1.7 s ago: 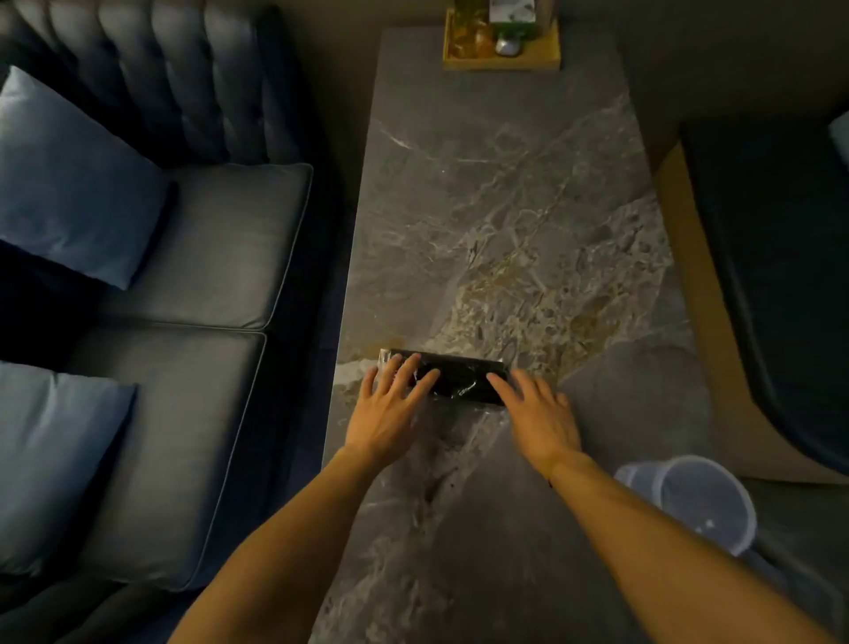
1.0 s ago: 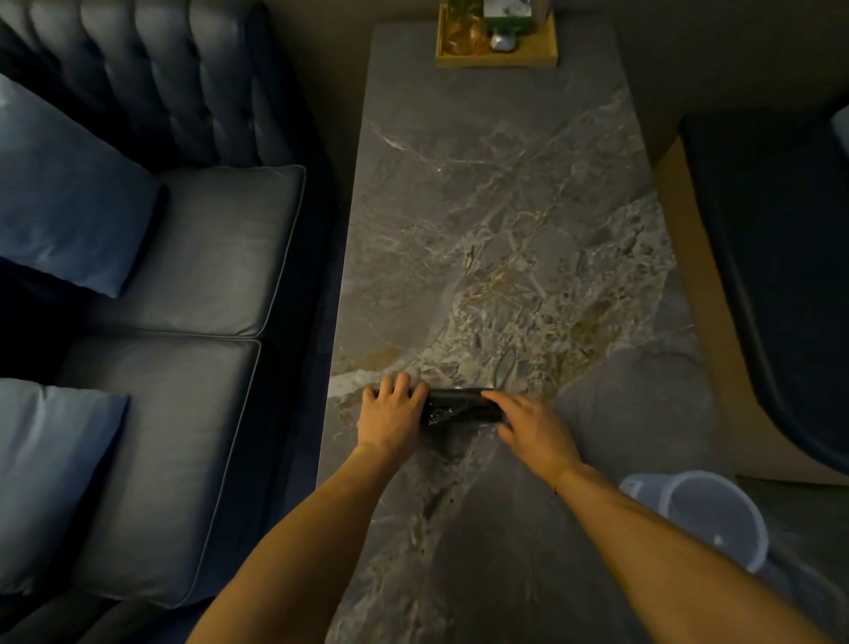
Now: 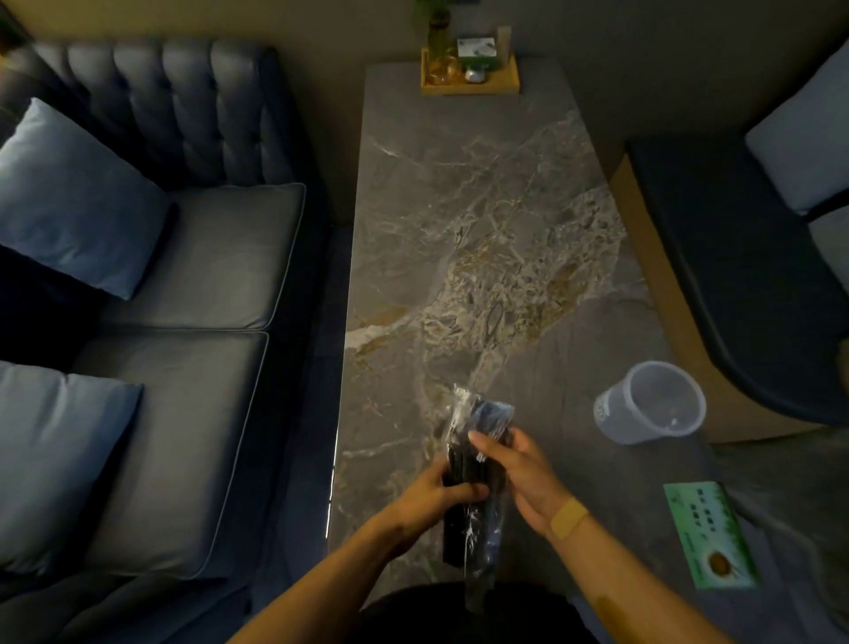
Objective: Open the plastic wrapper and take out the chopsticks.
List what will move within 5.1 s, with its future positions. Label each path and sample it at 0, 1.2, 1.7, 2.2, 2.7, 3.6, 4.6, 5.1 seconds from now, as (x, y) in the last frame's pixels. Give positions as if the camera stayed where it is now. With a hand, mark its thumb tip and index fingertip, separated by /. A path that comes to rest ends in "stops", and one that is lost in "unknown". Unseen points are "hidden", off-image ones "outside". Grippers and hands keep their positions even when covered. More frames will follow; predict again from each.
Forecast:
bundle of black chopsticks: (466, 502) (476, 524) (472, 521) (468, 518) (461, 509) (443, 449) (477, 437) (468, 413)
clear plastic wrapper: (478, 491) (474, 508) (469, 495) (470, 503) (465, 493) (448, 437) (487, 431) (476, 408)
left hand: (484, 492)/(483, 470) (451, 414)/(451, 413) (444, 434)/(444, 433) (454, 434)/(446, 428) (458, 438)/(449, 432) (439, 374)/(438, 373) (472, 399)/(474, 393) (439, 386)/(443, 380)
right hand: (470, 440)/(470, 422) (458, 511)/(454, 476) (451, 515)/(452, 472) (437, 458)/(459, 418) (484, 435)/(477, 401) (512, 402)/(501, 386) (491, 401)/(498, 411) (551, 390)/(565, 377)

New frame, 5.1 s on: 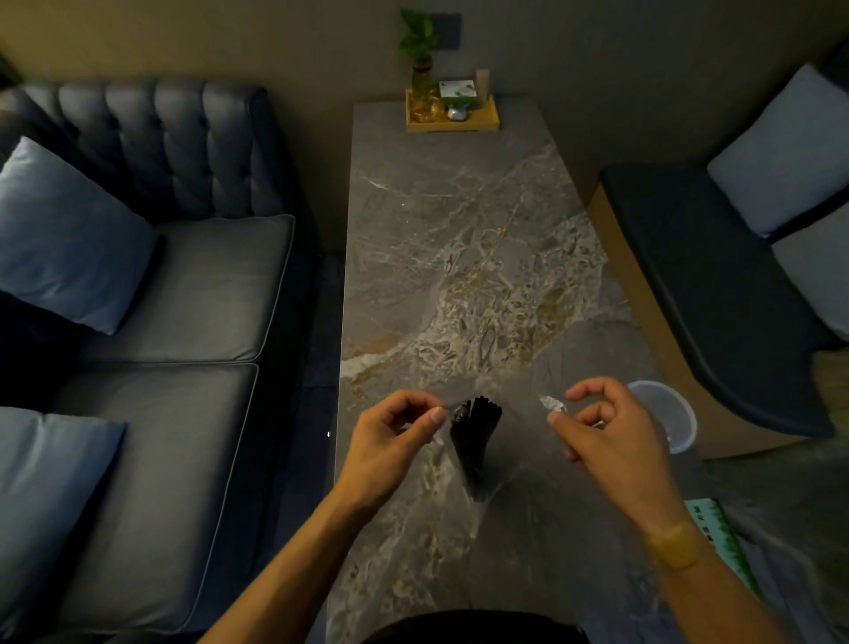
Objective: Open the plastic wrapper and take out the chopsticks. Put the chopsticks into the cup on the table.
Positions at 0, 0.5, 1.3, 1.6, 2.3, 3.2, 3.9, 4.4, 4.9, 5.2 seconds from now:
bundle of black chopsticks: (472, 441) (473, 430) (478, 416) (485, 417) (515, 369) (569, 379) (612, 380) (641, 392) (653, 417) (653, 417)
clear plastic wrapper: (480, 436) (472, 445) (467, 417) (478, 412) (577, 367) (641, 383) (674, 361) (698, 346) (726, 310) (720, 281)
left hand: (443, 415)/(446, 409) (448, 392)/(454, 388) (415, 465)/(417, 463) (402, 450)/(401, 460) (459, 350)/(469, 346) (563, 312)/(592, 311) (653, 282)/(677, 276) (742, 254)/(777, 245) (813, 199)/(832, 190) (770, 142)/(798, 126)
right hand: (551, 415)/(565, 402) (494, 443)/(501, 411) (500, 355)/(503, 356) (534, 344)/(534, 346) (721, 349)/(715, 349) (738, 384)/(733, 385) (743, 392)/(748, 395) (739, 402)/(740, 404) (741, 396)/(742, 398) (768, 368)/(759, 371)

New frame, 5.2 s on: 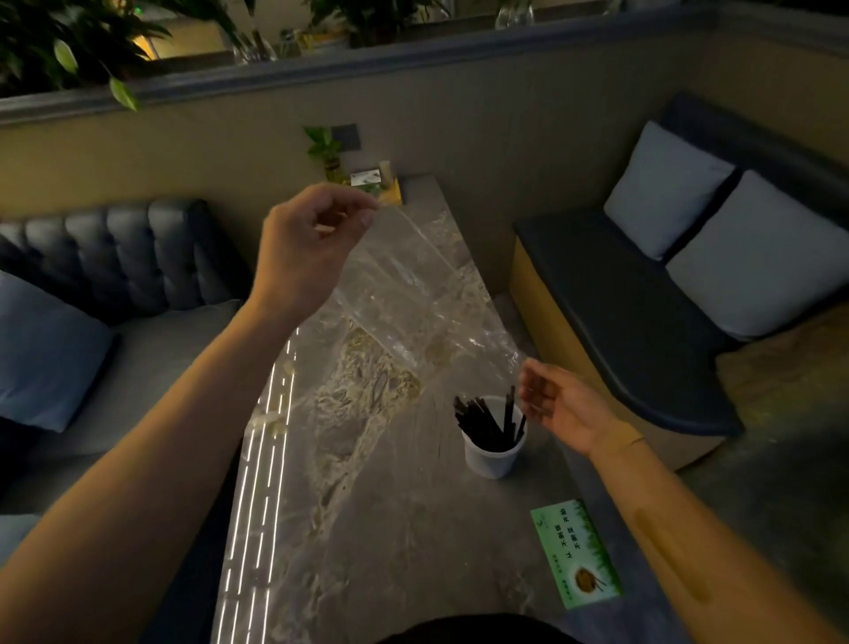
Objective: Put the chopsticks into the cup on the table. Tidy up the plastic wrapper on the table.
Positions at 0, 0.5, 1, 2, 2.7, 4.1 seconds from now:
clear plastic wrapper: (424, 303) (325, 372) (302, 494) (323, 532) (326, 546) (329, 540)
left hand: (370, 212)/(375, 202) (202, 335)/(204, 329) (190, 491)/(189, 487) (240, 529)/(232, 498) (291, 583)/(283, 534) (469, 468)/(442, 407)
right hand: (523, 366)/(523, 370) (432, 376)/(431, 376) (373, 430)/(373, 426) (398, 515)/(410, 474) (358, 566)/(376, 509) (527, 455)/(538, 412)

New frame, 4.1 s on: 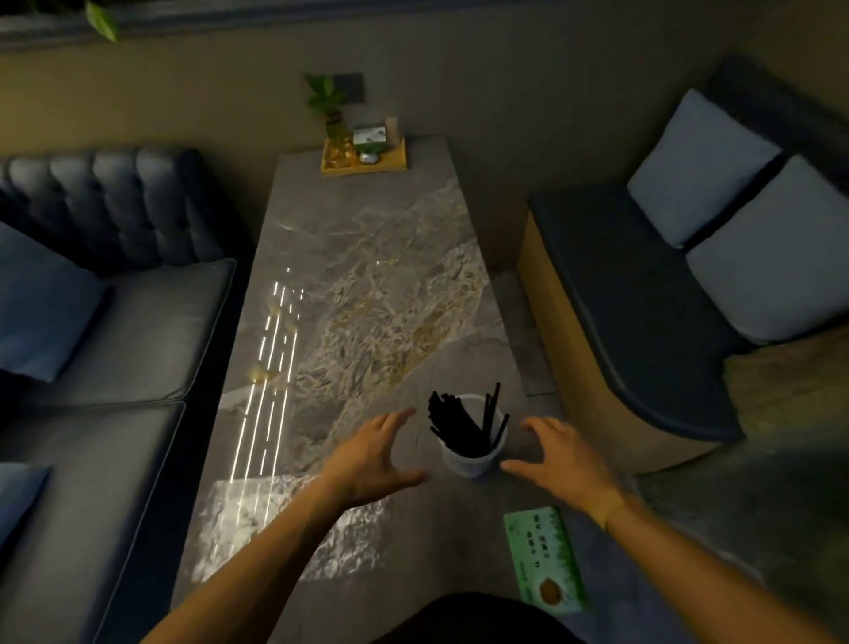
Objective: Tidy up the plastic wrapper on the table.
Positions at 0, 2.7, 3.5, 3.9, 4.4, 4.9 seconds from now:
left hand: (435, 474)/(414, 404) (478, 405)/(474, 394) (456, 392)/(453, 389) (461, 401)/(440, 378) (443, 458)/(414, 424) (341, 556)/(336, 530)
right hand: (500, 464)/(519, 416) (461, 445)/(471, 402) (452, 450)/(471, 401) (454, 442)/(472, 398) (503, 462)/(516, 414) (466, 536)/(472, 510)

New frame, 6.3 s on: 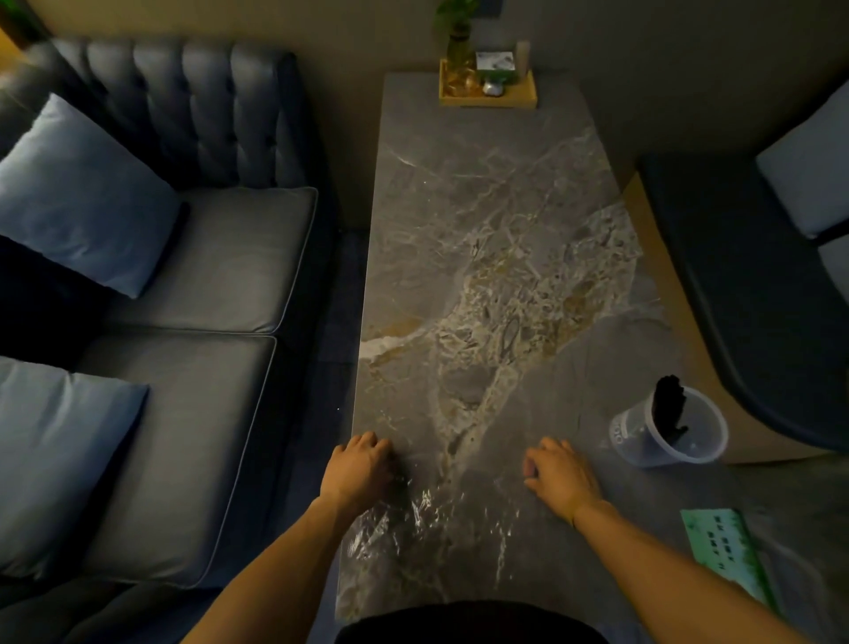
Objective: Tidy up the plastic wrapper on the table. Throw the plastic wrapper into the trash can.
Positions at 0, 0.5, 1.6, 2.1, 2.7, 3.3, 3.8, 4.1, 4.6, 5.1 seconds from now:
clear plastic wrapper: (451, 515) (459, 510) outside outside outside outside hidden hidden hidden hidden
left hand: (391, 467)/(386, 453) (386, 476)/(384, 475) outside outside outside outside outside unknown
right hand: (526, 479)/(527, 469) (526, 487)/(530, 483) outside outside outside outside unknown

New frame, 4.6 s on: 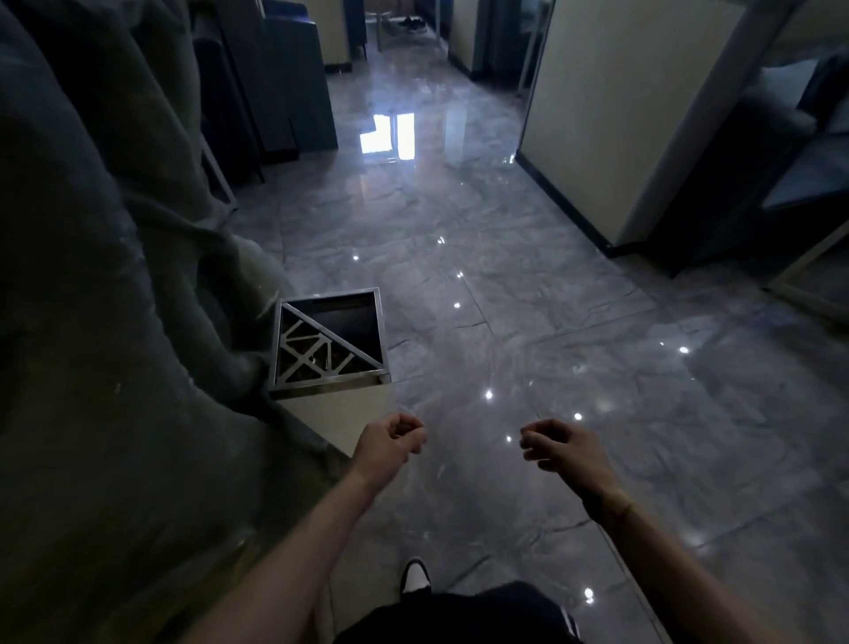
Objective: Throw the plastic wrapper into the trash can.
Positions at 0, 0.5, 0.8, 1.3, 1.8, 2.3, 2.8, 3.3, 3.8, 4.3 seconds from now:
clear plastic wrapper: (472, 438) (475, 350) (491, 282) (476, 249) (403, 244) (382, 277) (382, 283) (372, 293) (373, 301) hidden
left hand: (422, 431)/(423, 431) (433, 343)/(434, 342) (455, 290)/(456, 291) (442, 261)/(441, 264) (377, 268)/(376, 267) (377, 299)/(380, 296) (386, 315)/(387, 313) (379, 327)/(372, 328) (374, 313)/(372, 318) (382, 333)/(378, 338)
right hand: (526, 431)/(521, 432) (519, 338)/(515, 337) (530, 273)/(526, 274) (504, 235)/(500, 235) (406, 217)/(404, 219) (360, 253)/(362, 254) (377, 248)/(351, 258) (360, 261)/(357, 271) (367, 280)/(364, 290) (370, 294)/(366, 305)

